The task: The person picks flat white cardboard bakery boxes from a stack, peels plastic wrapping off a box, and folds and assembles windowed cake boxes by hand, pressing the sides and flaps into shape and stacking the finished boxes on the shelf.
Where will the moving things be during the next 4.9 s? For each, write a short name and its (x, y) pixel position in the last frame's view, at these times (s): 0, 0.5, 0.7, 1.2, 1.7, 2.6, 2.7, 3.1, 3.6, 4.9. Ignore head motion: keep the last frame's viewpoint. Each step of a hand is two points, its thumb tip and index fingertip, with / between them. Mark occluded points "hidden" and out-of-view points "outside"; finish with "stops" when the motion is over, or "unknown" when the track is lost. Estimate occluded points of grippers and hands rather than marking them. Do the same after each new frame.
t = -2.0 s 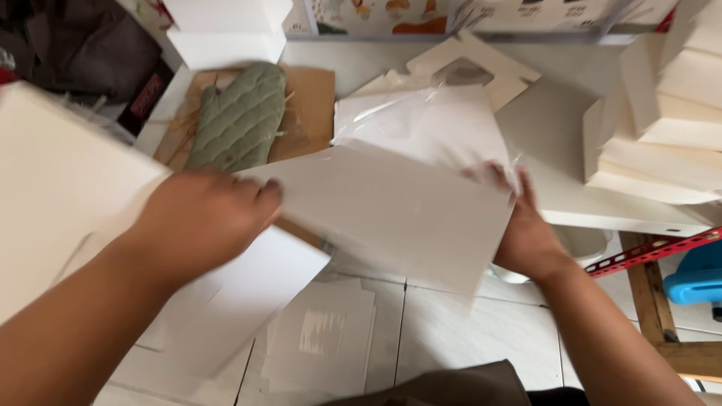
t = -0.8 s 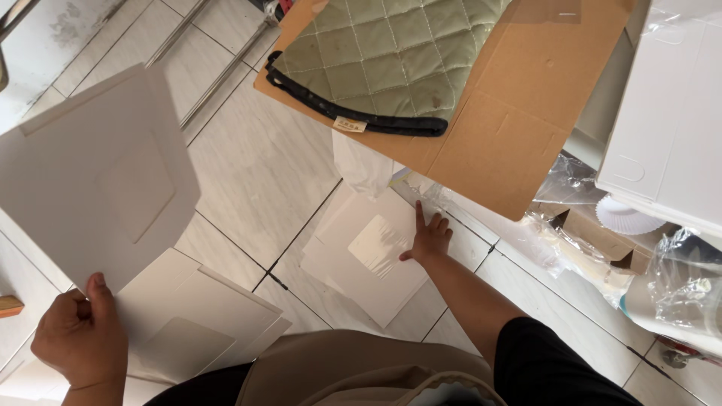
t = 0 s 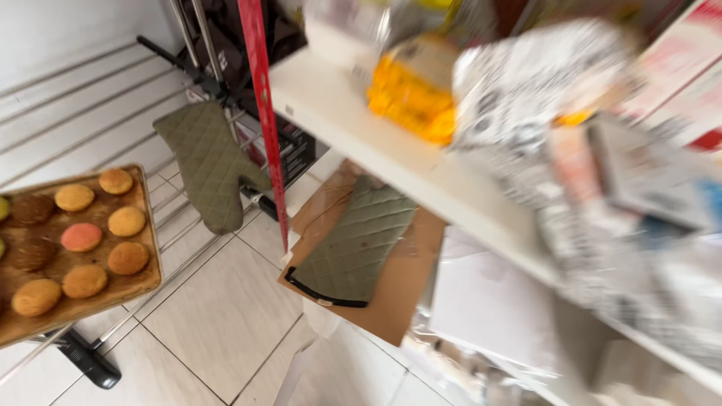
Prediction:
white windowed cake box: hidden hidden hidden outside outside outside outside (477, 362) (322, 398) hidden
left hand: (199, 316)/(181, 339) (158, 124)/(114, 149) (310, 261)/(260, 282) outside outside outside/(701, 252) outside/(627, 257) (438, 241)/(436, 236) outside unknown

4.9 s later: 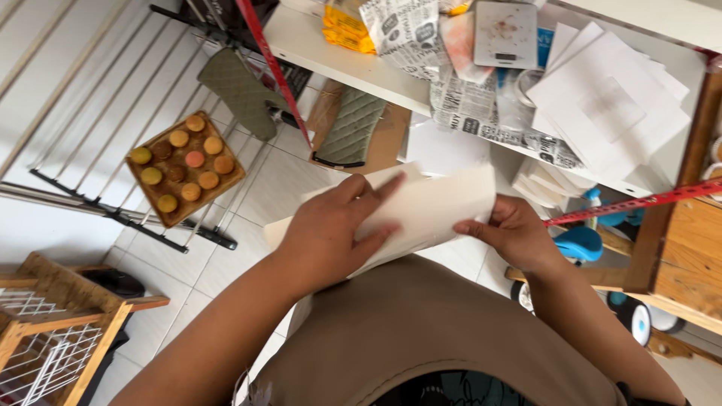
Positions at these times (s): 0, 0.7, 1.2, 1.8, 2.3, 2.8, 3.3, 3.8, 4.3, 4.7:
white windowed cake box: (406, 217) (479, 196) (501, 205) (468, 253) (520, 195) (509, 205) (471, 142) (471, 169) (482, 172) (452, 187)
left hand: (389, 231)/(399, 177) (429, 226)/(432, 222) (438, 208)/(439, 211) (455, 237)/(455, 222) (440, 201)/(429, 201) (431, 200)/(421, 174) (398, 175)/(382, 140) (422, 195)/(424, 186) (418, 191)/(433, 169) (408, 201)/(409, 204)
right hand: (461, 227)/(453, 210) (562, 202)/(552, 196) (612, 209)/(606, 205) (514, 247)/(504, 240) (582, 175)/(653, 154) (609, 178)/(630, 151) (540, 182)/(569, 138) (523, 226)/(525, 180) (536, 219)/(519, 207) (513, 220)/(512, 198)

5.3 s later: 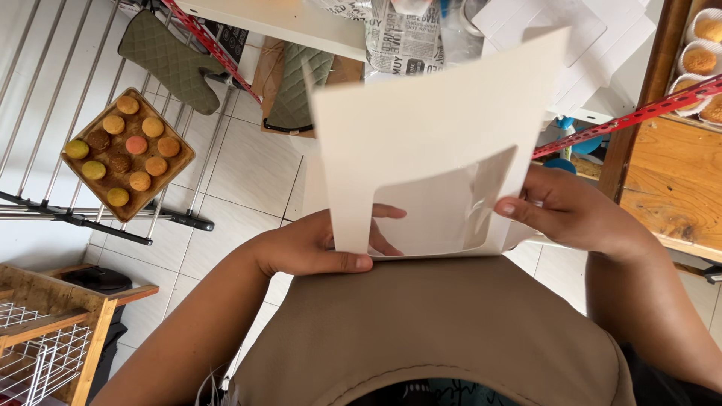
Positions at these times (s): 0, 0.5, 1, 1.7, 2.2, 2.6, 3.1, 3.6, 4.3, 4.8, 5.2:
white windowed cake box: (429, 158) (396, 180) (400, 210) (398, 204) (426, 179) (423, 130) (435, 78) (356, 149) (373, 182) (401, 177) (364, 205)
left hand: (366, 264)/(397, 220) (363, 207)/(332, 136) (372, 229)/(382, 209) (336, 204)/(329, 197) (361, 219)/(362, 171) (316, 170)/(318, 120) (320, 151)/(306, 122) (395, 208)/(411, 153) (344, 191)/(292, 138) (331, 192)/(345, 177) (358, 219)/(360, 207)
right hand: (501, 201)/(480, 181) (474, 195)/(452, 184) (443, 240)/(434, 206) (445, 224)/(440, 202) (505, 176)/(490, 163) (533, 173)/(528, 137) (512, 128)/(503, 107) (444, 164)/(431, 152) (425, 205)/(417, 177) (445, 172)/(460, 135) (407, 223)/(402, 213)

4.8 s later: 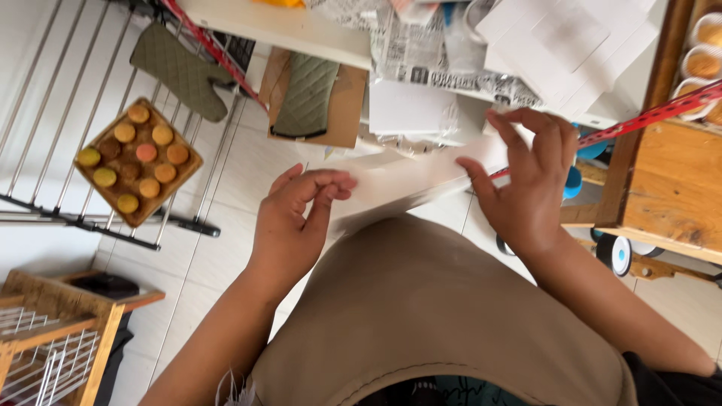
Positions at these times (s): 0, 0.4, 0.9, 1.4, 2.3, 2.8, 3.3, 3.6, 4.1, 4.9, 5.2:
white windowed cake box: (406, 184) (370, 212) (365, 179) (384, 191) (416, 173) (419, 174) (428, 156) (419, 162) (413, 176) (433, 109) (458, 89)
left hand: (337, 199)/(351, 184) (364, 226)/(365, 214) (380, 205)/(371, 192) (391, 212)/(392, 207) (404, 193)/(411, 181) (365, 173)/(374, 153) (350, 168)/(354, 141) (342, 167)/(351, 148) (345, 178)/(360, 168) (293, 127)/(232, 55) (398, 159)/(309, 71)
right hand: (450, 179)/(465, 142) (412, 230)/(408, 220) (397, 197)/(395, 181) (405, 206)/(394, 182) (475, 190)/(477, 128) (485, 158)/(495, 109) (483, 137)/(575, 3) (481, 140)/(533, 35) (500, 139)/(511, 75) (518, 132)/(504, 127) (528, 133)/(512, 124)

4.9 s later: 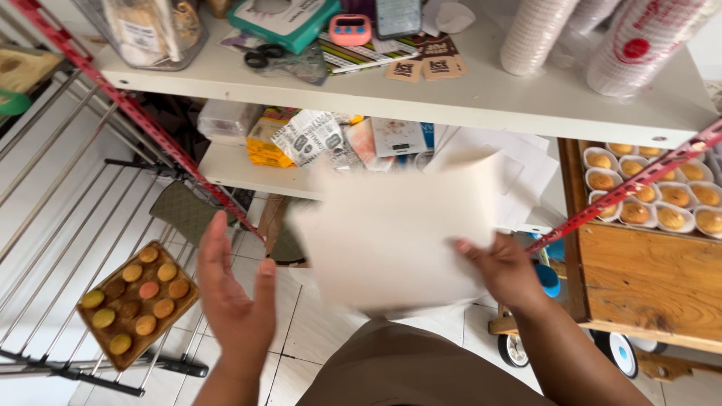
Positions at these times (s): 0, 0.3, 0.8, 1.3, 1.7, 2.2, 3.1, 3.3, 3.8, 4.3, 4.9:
white windowed cake box: (395, 237) (407, 223) (406, 242) (376, 221) (358, 215) (347, 220) (319, 264) (315, 266) (315, 274) (303, 253) (370, 156)
left hand: (287, 264)/(247, 221) (368, 279)/(299, 223) (339, 264)/(327, 233) (376, 281)/(369, 255) (382, 286)/(397, 241) (345, 257)/(341, 232) (372, 292)/(361, 289) (373, 293)/(362, 291) (374, 291)/(371, 265) (355, 271)/(358, 254) (381, 271)/(383, 246)
right hand: (460, 249)/(451, 245) (469, 248)/(457, 242) (447, 270)/(443, 254) (420, 271)/(442, 224) (397, 279)/(414, 230) (434, 256)/(420, 234) (409, 277)/(401, 271) (409, 280)/(401, 276) (393, 296)/(390, 284) (377, 314)/(375, 244) (435, 217)/(427, 189)

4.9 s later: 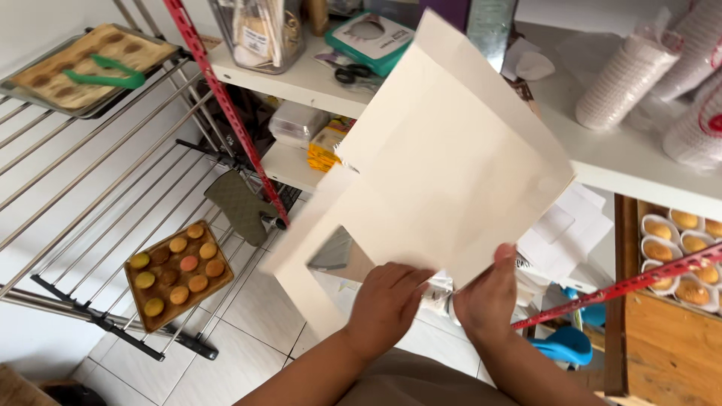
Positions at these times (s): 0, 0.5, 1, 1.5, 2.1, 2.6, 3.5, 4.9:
white windowed cake box: (434, 180) (286, 247) (303, 268) (302, 270) (319, 265) (327, 266) (336, 267) (329, 300)
left hand: (425, 291)/(433, 267) (360, 277)/(362, 265) (349, 290)/(348, 270) (358, 302)/(361, 291) (370, 299)/(370, 281) (373, 299)/(371, 276) (269, 240)/(303, 219) (355, 293)/(368, 291)
right hand: (487, 250)/(483, 222) (395, 274)/(395, 259) (382, 281)/(373, 272) (389, 283)/(382, 275) (397, 282)/(388, 273) (395, 281)/(384, 275) (391, 256)/(392, 244) (437, 292)/(422, 284)

